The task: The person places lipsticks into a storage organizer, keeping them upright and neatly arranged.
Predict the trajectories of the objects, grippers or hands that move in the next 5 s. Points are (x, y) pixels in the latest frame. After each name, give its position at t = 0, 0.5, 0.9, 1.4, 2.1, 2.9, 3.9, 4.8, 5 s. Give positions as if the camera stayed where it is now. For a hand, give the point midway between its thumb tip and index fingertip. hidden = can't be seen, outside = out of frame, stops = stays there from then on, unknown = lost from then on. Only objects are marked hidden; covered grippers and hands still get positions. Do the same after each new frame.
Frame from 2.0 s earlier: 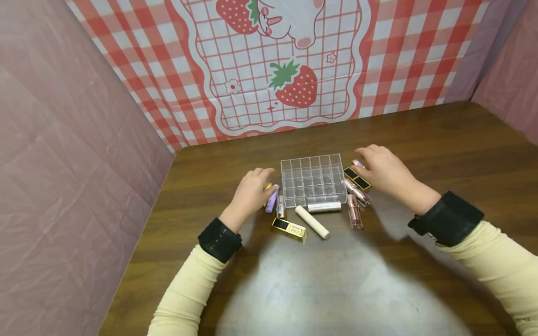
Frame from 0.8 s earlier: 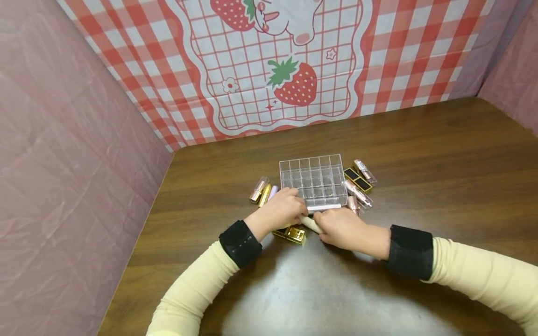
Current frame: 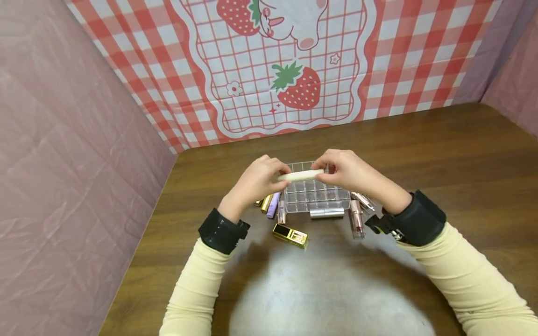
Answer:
cream slim lipstick tube: (301, 175) (295, 155) (301, 152) (288, 156) (283, 166) stops
black and gold square lipstick: (359, 183) (359, 183) (359, 183) (359, 183) (359, 183) (359, 183) (361, 183) (319, 189) (314, 190)
left hand: (295, 181) (292, 161) (293, 162) (279, 166) (278, 172) (277, 177) (261, 189) (309, 189) (309, 193)
right hand: (319, 174) (312, 143) (309, 139) (291, 144) (286, 158) (354, 150) (375, 191) (335, 192) (330, 193)

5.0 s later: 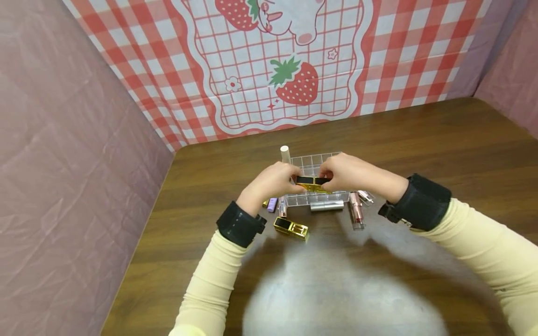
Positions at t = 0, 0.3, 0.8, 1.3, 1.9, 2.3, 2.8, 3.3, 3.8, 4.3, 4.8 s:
black and gold square lipstick: (314, 184) (312, 180) (301, 178) (306, 171) (318, 167) (319, 168) (322, 155) (294, 154) stops
left hand: (308, 187) (305, 183) (305, 175) (310, 164) (322, 159) (315, 163) (296, 173) (284, 182) (280, 183) (267, 179) (255, 186)
right hand: (329, 186) (329, 184) (334, 180) (338, 181) (328, 178) (331, 174) (325, 145) (294, 146) (297, 151) (297, 151) (301, 136)

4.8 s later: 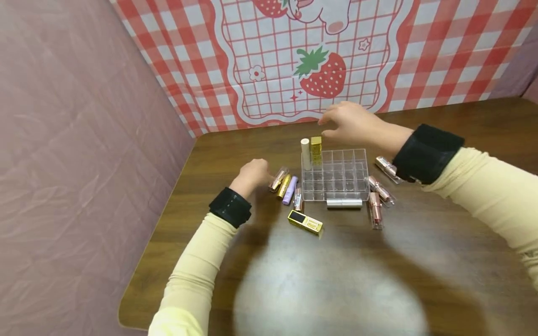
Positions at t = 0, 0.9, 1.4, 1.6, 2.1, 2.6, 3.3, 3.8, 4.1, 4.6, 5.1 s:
rose gold lipstick with clear cap: (278, 179) (289, 161) (326, 165) (327, 168) (337, 142) (327, 149) stops
rose gold lipstick with clear cap: (388, 170) (388, 170) (388, 170) (388, 170) (388, 170) (388, 170) (388, 170) (388, 170) (394, 168) (390, 142) (362, 138)
left hand: (273, 180) (280, 173) (311, 172) (311, 173) (299, 178) (297, 184) (289, 187) (284, 191) stops
right hand: (326, 131) (359, 154) (343, 165) (344, 167) (348, 138) (336, 141) (349, 138) (402, 170) (405, 175) (404, 150) (367, 138)

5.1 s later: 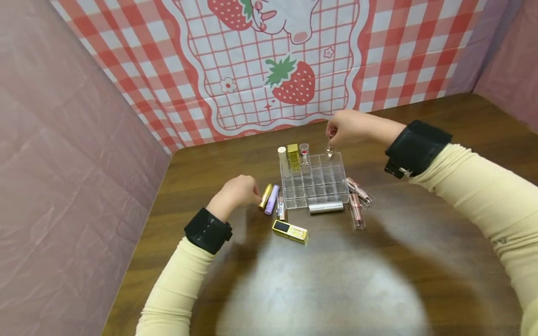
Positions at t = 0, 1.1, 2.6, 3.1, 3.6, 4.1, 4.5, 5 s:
rose gold lipstick with clear cap: (331, 143) (311, 156) (315, 158) stops
gold round lipstick tube: (266, 196) (265, 195) (277, 136) (326, 141) (325, 153) stops
left hand: (262, 200) (259, 200) (286, 132) (336, 135) (332, 151) (330, 156) (322, 149) (305, 143)
right hand: (337, 142) (320, 152) (362, 152) (384, 152) (391, 155) (387, 163) (377, 189) (375, 197)

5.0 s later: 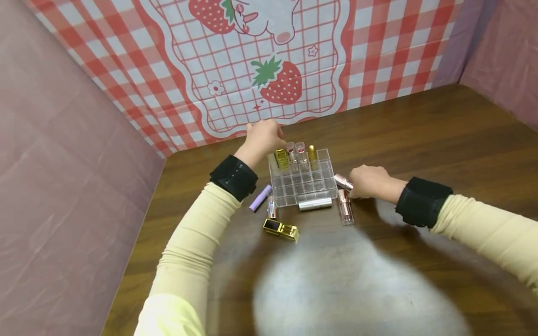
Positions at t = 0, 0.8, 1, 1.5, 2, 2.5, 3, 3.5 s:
rose gold lipstick with clear cap: (346, 184) (332, 148) (327, 145) (329, 144) (320, 150) stops
left hand: (290, 143) (300, 147) (299, 147) (294, 148) (286, 149) (265, 159) (263, 188) (268, 185)
right hand: (361, 192) (350, 150) (345, 146) (337, 137) (324, 146) (324, 149) (343, 143) (363, 142)

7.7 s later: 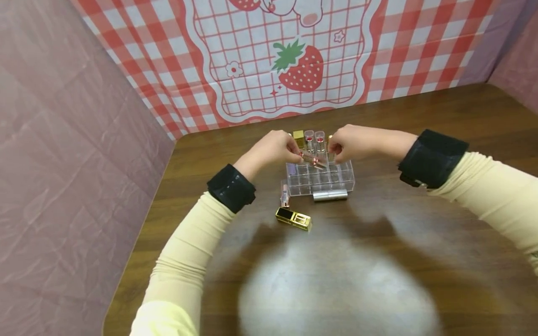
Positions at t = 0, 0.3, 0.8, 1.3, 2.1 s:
copper pink lipstick with clear cap: (313, 161) (299, 160) stops
left hand: (304, 161) (302, 154) (304, 149) (302, 149) (294, 153)
right hand: (338, 160) (345, 159) (349, 162) (350, 176) (349, 206)

